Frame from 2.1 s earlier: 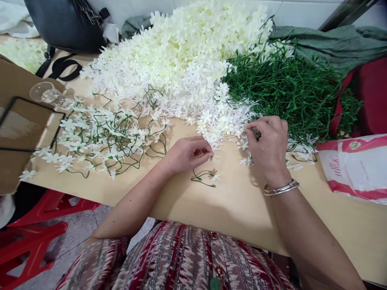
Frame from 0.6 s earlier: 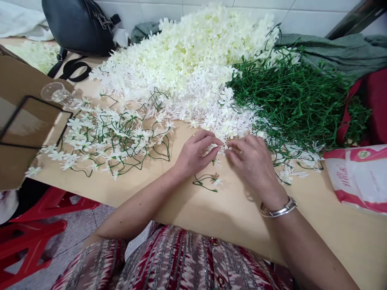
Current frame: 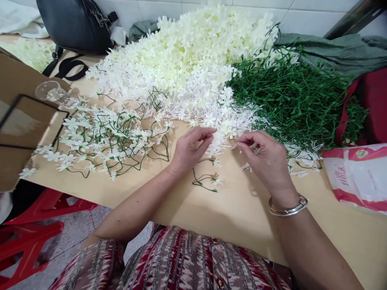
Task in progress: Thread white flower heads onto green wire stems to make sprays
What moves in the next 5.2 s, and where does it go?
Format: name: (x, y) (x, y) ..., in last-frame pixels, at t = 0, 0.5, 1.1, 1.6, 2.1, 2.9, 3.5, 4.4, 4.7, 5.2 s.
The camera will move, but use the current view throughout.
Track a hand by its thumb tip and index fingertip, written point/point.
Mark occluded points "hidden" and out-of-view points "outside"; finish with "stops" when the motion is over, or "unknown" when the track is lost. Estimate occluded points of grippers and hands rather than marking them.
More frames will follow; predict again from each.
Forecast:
green wire stem with white blossom: (204, 161) (204, 161) (204, 161) (204, 161) (204, 161) (204, 161) (208, 160) (201, 164) (207, 159) (218, 158)
white flower head: (235, 143) (235, 140) (220, 140) (222, 140) (225, 138) (233, 138) (239, 149) (219, 173) (218, 157) (217, 164)
left hand: (213, 138)/(218, 133) (213, 136)/(216, 127) (219, 141)/(219, 128) (223, 144)/(225, 136) (223, 145)/(223, 145) (219, 169)/(219, 166) (208, 177)/(206, 171) (202, 147)/(197, 148) (209, 162)/(204, 161) (218, 166)/(222, 158)
right hand: (237, 144)/(234, 146) (237, 143)/(237, 148) (218, 142)/(229, 138) (219, 143)/(223, 137) (222, 140)/(227, 141) (232, 137)/(237, 140) (237, 149)/(245, 152) (219, 175)/(219, 160) (213, 180)/(211, 173) (217, 162)/(218, 166)

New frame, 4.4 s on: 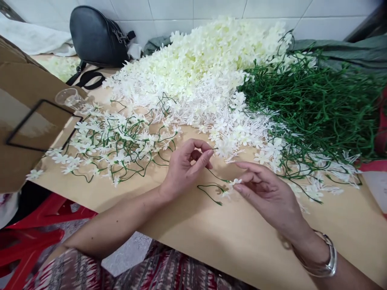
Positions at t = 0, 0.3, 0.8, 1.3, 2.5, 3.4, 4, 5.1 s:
green wire stem with white blossom: (212, 172) (220, 166) (232, 165) (221, 151) (198, 162) (215, 148) (198, 171) (201, 176)
white flower head: (233, 184) (232, 165) (233, 172) (222, 153) (213, 163) (224, 150) (229, 146) (224, 154)
left hand: (214, 152)/(208, 154) (224, 168)/(216, 167) (235, 174)/(239, 165) (225, 156)/(224, 145) (218, 153)/(224, 139) (216, 153)/(216, 145) (214, 143)/(214, 139) (221, 157)/(218, 156)
right hand: (234, 186)/(233, 168) (227, 191)/(224, 182) (233, 169)/(233, 174) (224, 152)/(222, 152) (223, 177)/(209, 169) (223, 150)/(225, 149) (231, 149)/(230, 147) (224, 152)/(225, 155)

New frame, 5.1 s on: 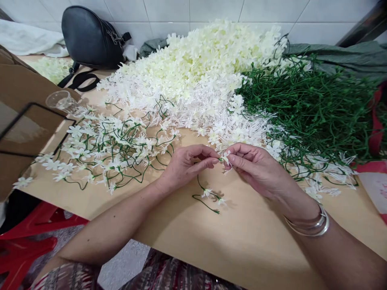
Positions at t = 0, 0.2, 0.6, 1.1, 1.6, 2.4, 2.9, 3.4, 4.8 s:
green wire stem with white blossom: (200, 180) (199, 181) (198, 183) (198, 184) (198, 182) (184, 180) (188, 174) hidden hidden
forked green wire stem with white blossom: (209, 201) (209, 201) (209, 201) (209, 201) (209, 201) (209, 205) (240, 217) stops
white flower head: (224, 158) (224, 160) (221, 161) (220, 160) (219, 157) (214, 152) hidden hidden hidden
left hand: (222, 161)/(218, 160) (223, 161)/(218, 161) (225, 163)/(217, 164) (223, 162)/(218, 163) (223, 158)/(218, 161) (209, 152)/(209, 153) (185, 153)/(194, 159) (189, 159)/(179, 169) (227, 155)/(223, 152)
right hand: (225, 156)/(225, 159) (223, 158)/(223, 161) (217, 163)/(223, 164) (215, 159)/(220, 162) (213, 156)/(219, 158) (219, 200)/(223, 195) (233, 174)/(241, 180) (254, 164)/(255, 170) (229, 155)/(226, 157)

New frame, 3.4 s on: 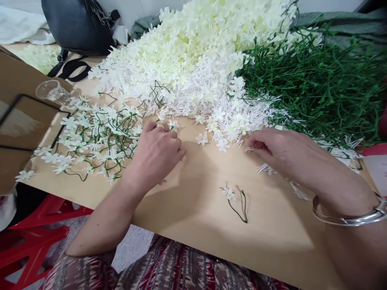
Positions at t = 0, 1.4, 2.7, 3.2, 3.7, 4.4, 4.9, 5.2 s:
forked green wire stem with white blossom: (237, 204) (237, 204) (237, 204) (244, 205) (225, 182) (221, 159) (222, 161) (229, 152)
white flower head: hidden (222, 142) (237, 135) (243, 126) (247, 122) (243, 126) (239, 130) (255, 141)
left hand: (187, 148)/(177, 158) (224, 141)/(221, 138) (225, 153)/(221, 133) (262, 217)/(233, 191) (234, 168)/(225, 153) (217, 161)/(214, 164) (211, 157)/(212, 165) (228, 155)/(224, 159)
right hand: (254, 150)/(254, 157) (227, 142)/(224, 143) (238, 134)/(237, 137) (244, 125)/(248, 127) (247, 123)/(251, 124) (242, 127)/(247, 128) (238, 131)/(241, 132) (247, 144)/(252, 142)

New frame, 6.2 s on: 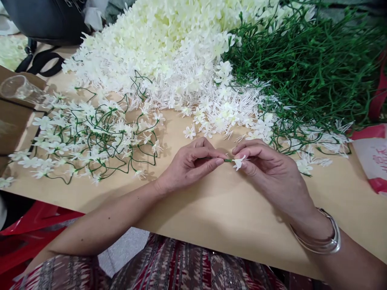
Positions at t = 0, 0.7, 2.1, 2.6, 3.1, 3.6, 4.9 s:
white flower head: (239, 163) (237, 166) (233, 167) (229, 165) hidden hidden hidden
white flower head: (190, 132) (190, 132) (190, 132) (190, 132) (190, 132) (189, 128) (217, 149)
left hand: (225, 162)/(232, 162) (226, 167)/(228, 165) (230, 168)/(227, 167) (229, 168)/(227, 168) (124, 90)/(79, 54) (186, 135)/(187, 125) (219, 151)/(217, 148)
right hand: (234, 161)/(234, 163) (231, 163)/(233, 166) (227, 165)/(234, 168) (223, 168)/(230, 169) (243, 152)/(241, 152) (241, 158)/(237, 158) (245, 154)/(231, 143)

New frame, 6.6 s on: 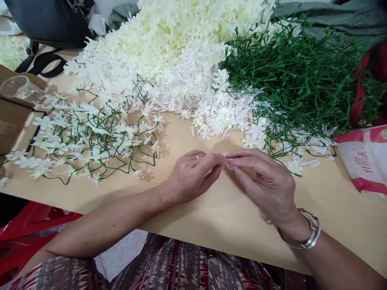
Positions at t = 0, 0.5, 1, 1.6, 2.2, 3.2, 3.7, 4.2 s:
white flower head: (227, 162) (234, 158) (229, 156) (229, 155) (234, 154) (242, 160) (237, 161) (228, 162)
green wire stem: hidden hidden (238, 88) (237, 47) (192, 79) (214, 176) (218, 184) (218, 185)
left hand: (221, 166)/(225, 166) (214, 142)/(215, 132) (234, 91)/(237, 88) (226, 42)/(234, 34) (179, 61)/(172, 55) (225, 160)/(223, 159) (238, 165)/(227, 163) (233, 163)/(223, 163)
right hand: (229, 167)/(223, 168) (238, 159)/(237, 166) (235, 156)/(237, 164) (234, 155)/(236, 162) (238, 154)/(237, 159) (238, 160)/(236, 159) (231, 161)/(232, 161) (227, 160)/(228, 163)

